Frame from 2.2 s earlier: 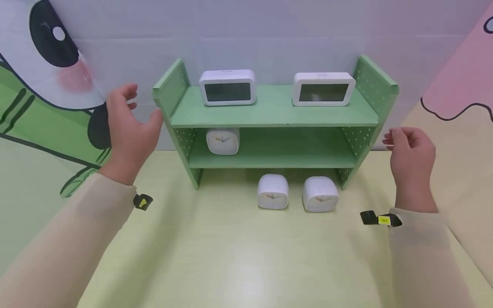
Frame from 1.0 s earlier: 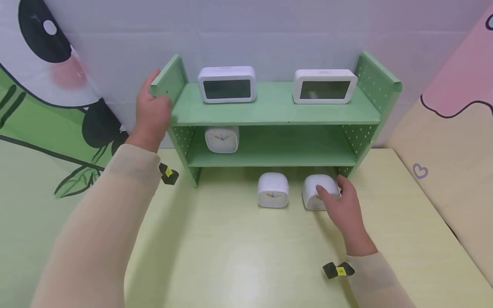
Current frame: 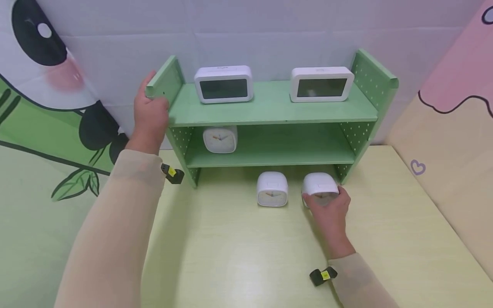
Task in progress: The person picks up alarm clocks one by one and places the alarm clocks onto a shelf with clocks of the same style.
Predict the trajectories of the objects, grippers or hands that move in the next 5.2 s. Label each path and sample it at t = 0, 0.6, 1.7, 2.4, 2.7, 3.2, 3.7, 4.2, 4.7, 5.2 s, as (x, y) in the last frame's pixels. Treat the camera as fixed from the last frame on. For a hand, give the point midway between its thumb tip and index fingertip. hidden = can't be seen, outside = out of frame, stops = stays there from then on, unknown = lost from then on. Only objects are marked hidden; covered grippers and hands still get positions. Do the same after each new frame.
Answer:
white square analog alarm clock: (320, 190) (320, 189) (320, 188) (314, 170) (303, 162) (290, 147) (281, 139) (277, 136) (274, 135) hidden
right hand: (316, 190) (314, 189) (315, 187) (308, 169) (297, 161) (285, 143) (274, 133) (271, 126) (269, 125) unknown

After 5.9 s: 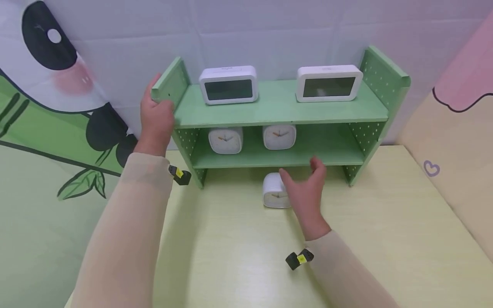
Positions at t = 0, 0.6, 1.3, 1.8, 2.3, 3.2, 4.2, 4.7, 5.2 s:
white square analog alarm clock: (278, 190) (278, 190) (278, 188) (277, 187) (278, 188) (291, 185) (311, 180) (316, 180) (322, 166)
right hand: (289, 163) (280, 189) (271, 186) (269, 184) (270, 184) (284, 183) (306, 175) (310, 175) (316, 160)

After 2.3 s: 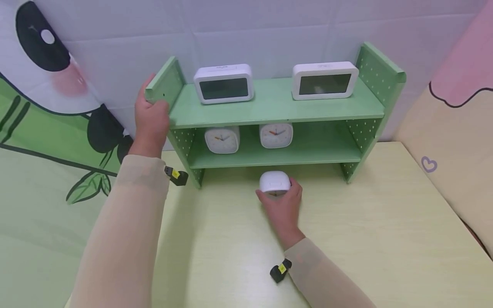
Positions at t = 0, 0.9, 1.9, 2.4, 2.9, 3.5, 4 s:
white square analog alarm clock: (275, 187) (288, 184) (308, 178) (313, 178) (318, 164) (328, 146) hidden
right hand: (267, 184) (281, 181) (303, 174) (307, 174) (313, 158) (323, 139) unknown

